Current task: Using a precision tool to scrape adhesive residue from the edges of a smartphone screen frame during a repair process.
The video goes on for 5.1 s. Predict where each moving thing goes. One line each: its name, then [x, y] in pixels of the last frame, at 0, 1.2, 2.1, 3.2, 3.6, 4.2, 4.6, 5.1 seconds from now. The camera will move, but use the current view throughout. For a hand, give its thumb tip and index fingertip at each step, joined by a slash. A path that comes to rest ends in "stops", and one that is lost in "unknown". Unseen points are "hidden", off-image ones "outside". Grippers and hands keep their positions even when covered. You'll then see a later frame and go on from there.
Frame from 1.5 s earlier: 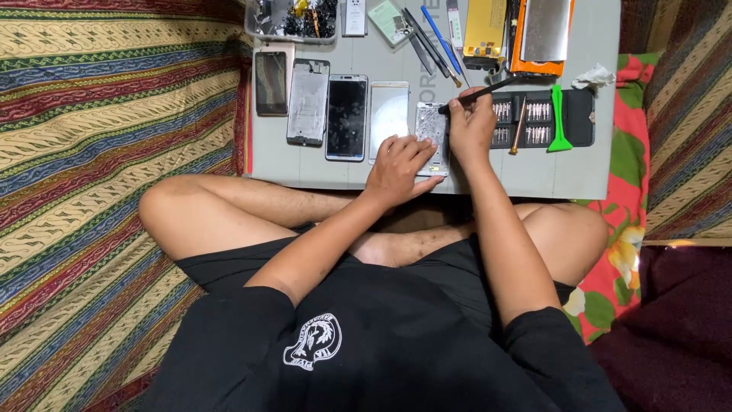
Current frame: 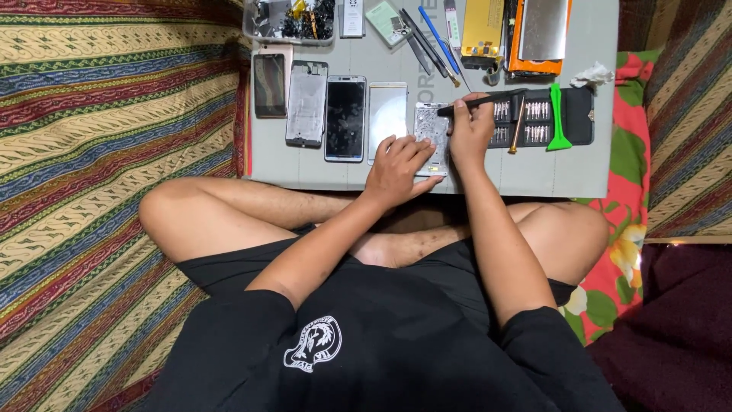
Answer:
right hand: [461, 102]/[462, 100] [452, 105]/[454, 104] [444, 103]/[449, 103] [445, 102]/[449, 103] [456, 100]/[456, 102] [452, 100]/[453, 103] stops

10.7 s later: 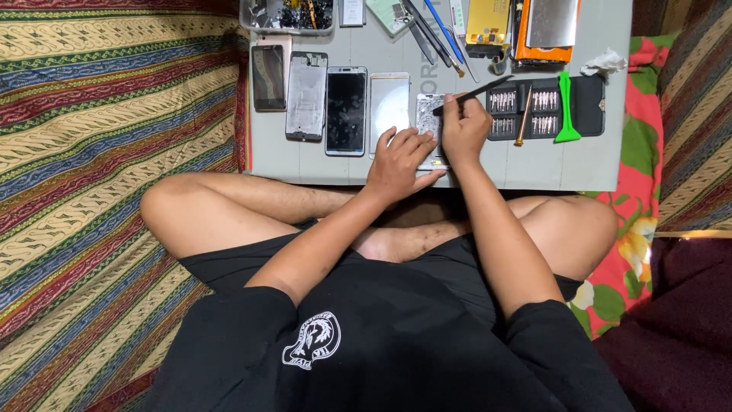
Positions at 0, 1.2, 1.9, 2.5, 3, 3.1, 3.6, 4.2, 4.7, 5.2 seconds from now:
right hand: [450, 96]/[447, 105] [450, 95]/[446, 107] [445, 98]/[447, 117] [448, 99]/[447, 117] [446, 99]/[448, 116] [451, 96]/[446, 112] [448, 97]/[445, 117] [452, 97]/[446, 115] [447, 99]/[443, 117] [443, 102]/[444, 121]

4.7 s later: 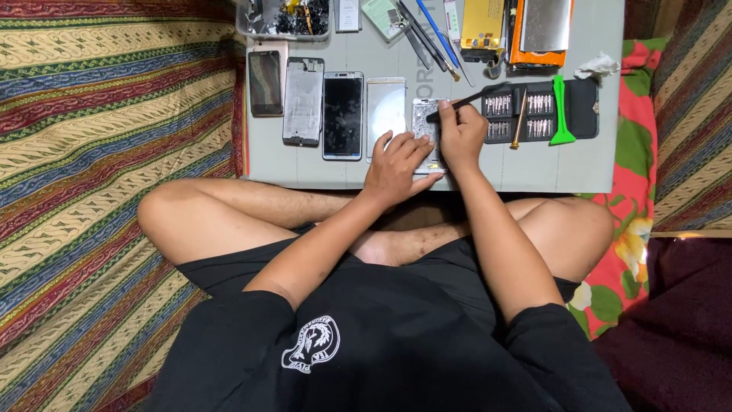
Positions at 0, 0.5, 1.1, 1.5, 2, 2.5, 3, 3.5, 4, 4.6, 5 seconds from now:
right hand: [445, 101]/[441, 118] [441, 103]/[441, 123] [442, 104]/[444, 124] [441, 104]/[444, 111] [460, 99]/[454, 105] [453, 99]/[447, 106] [463, 97]/[455, 104] [456, 97]/[448, 107] [450, 96]/[443, 108] [447, 98]/[442, 110] [456, 97]/[446, 107]

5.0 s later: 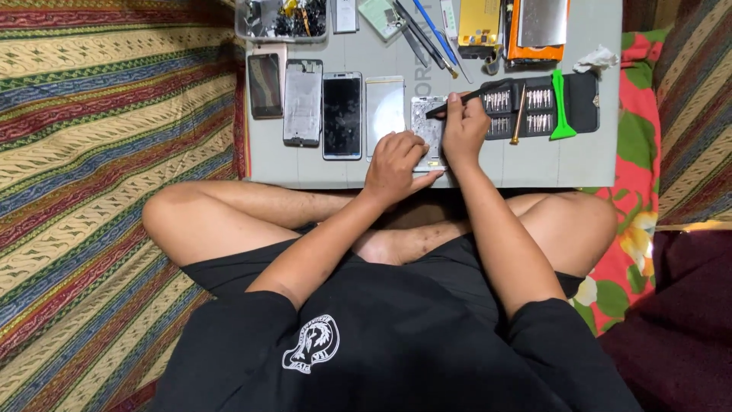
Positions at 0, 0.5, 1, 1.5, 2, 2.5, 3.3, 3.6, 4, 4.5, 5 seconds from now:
black plastic pry tool: [465, 98] [462, 99] [461, 104] [461, 105] [463, 103] [472, 107] [455, 136] [453, 140] [445, 140] [446, 151] [447, 149]
left hand: [442, 168]/[426, 148] [443, 170]/[424, 152] [444, 171]/[426, 153] [444, 172]/[424, 157] [444, 172]/[421, 161] [445, 173]/[421, 162] [440, 169]/[418, 159] [443, 169]/[419, 160] [446, 174]/[421, 157] [444, 174]/[424, 152] [442, 173]/[424, 151]
right hand: [454, 95]/[445, 106] [450, 97]/[442, 108] [447, 102]/[443, 112] [446, 103]/[443, 114] [451, 104]/[448, 120] [450, 105]/[451, 106] [442, 125]/[449, 125] [438, 133]/[446, 132] [434, 133]/[441, 131] [435, 136]/[439, 139] [433, 133]/[438, 138]

